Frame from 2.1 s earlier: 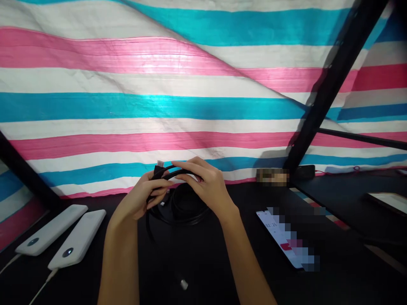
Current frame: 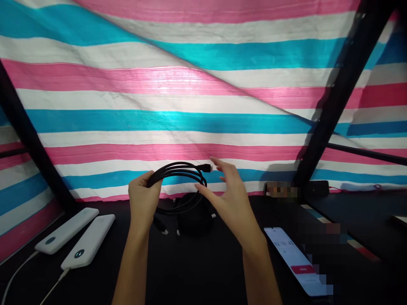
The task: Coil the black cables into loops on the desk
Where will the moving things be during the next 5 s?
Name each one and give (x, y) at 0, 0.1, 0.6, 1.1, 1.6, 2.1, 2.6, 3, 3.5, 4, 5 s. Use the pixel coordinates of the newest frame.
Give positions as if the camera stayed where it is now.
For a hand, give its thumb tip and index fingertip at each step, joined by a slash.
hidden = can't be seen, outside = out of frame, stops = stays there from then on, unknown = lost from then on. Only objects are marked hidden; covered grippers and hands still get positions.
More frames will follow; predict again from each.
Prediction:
left hand: (162, 177)/(159, 185) (163, 179)/(161, 188) (169, 181)/(167, 189) (182, 181)/(177, 185) (185, 184)/(178, 188) (165, 169)/(157, 188) (172, 166)/(171, 168) (160, 164)/(167, 170) (162, 163)/(168, 172) (175, 170)/(174, 171) (163, 166)/(162, 167)
right hand: (200, 182)/(208, 159) (189, 188)/(195, 164) (197, 179)/(200, 161) (195, 182)/(197, 165) (191, 183)/(196, 166) (190, 181)/(197, 175) (198, 170)/(202, 171) (209, 165)/(205, 160) (217, 162)/(215, 157) (213, 165)/(213, 162) (201, 174)/(208, 150)

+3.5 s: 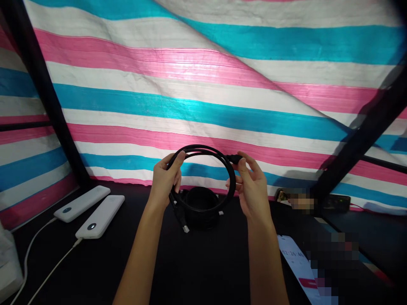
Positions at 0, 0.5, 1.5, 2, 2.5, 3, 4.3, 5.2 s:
coiled black HDMI cable: (202, 178) (204, 182) (199, 176) (193, 178) (189, 179) (207, 182) (202, 183) (208, 189)
left hand: (184, 151)/(186, 162) (196, 161)/(193, 162) (183, 155)/(181, 156) (183, 159)/(182, 154) (178, 162)/(177, 158) (209, 175)/(204, 177) (207, 167)/(207, 179) (199, 167)/(194, 178)
right hand: (242, 158)/(237, 153) (236, 161)/(233, 159) (228, 169)/(236, 144) (211, 180)/(222, 145) (191, 195)/(220, 143) (227, 172)/(227, 151) (213, 169)/(216, 165) (222, 167)/(225, 170)

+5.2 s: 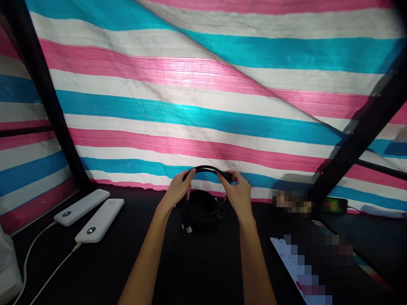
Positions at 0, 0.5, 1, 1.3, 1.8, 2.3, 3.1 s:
coiled black HDMI cable: (206, 193) (202, 200) (202, 204) (201, 205) (199, 205) stops
left hand: (197, 171)/(193, 182) (189, 203)/(189, 195) unknown
right hand: (219, 172)/(223, 174) (211, 195)/(217, 195) (211, 197)/(217, 198) (211, 195)/(217, 196) (216, 196)/(218, 196) (215, 199)/(219, 191) (212, 203)/(214, 193)

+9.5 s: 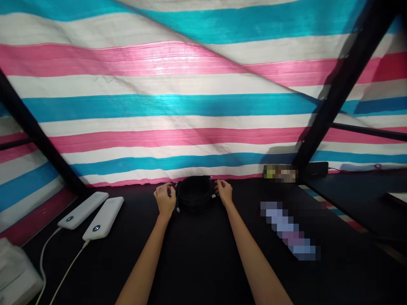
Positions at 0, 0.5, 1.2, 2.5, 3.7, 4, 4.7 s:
left hand: (171, 188)/(172, 185) (201, 206)/(206, 200) (202, 207)/(207, 196) (200, 206)/(205, 198) (203, 211)/(208, 199) (202, 207)/(206, 198) (201, 205)/(204, 198)
right hand: (218, 179)/(215, 183) (215, 186)/(214, 187) (215, 187)/(213, 187) (208, 190)/(212, 189) (208, 195)/(210, 189) (209, 194)/(213, 184) (209, 191)/(210, 187)

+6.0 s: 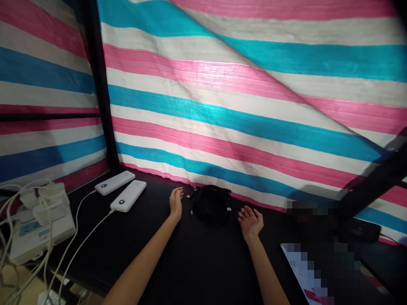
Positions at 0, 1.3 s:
left hand: (179, 191)/(182, 189) (171, 190)/(177, 185)

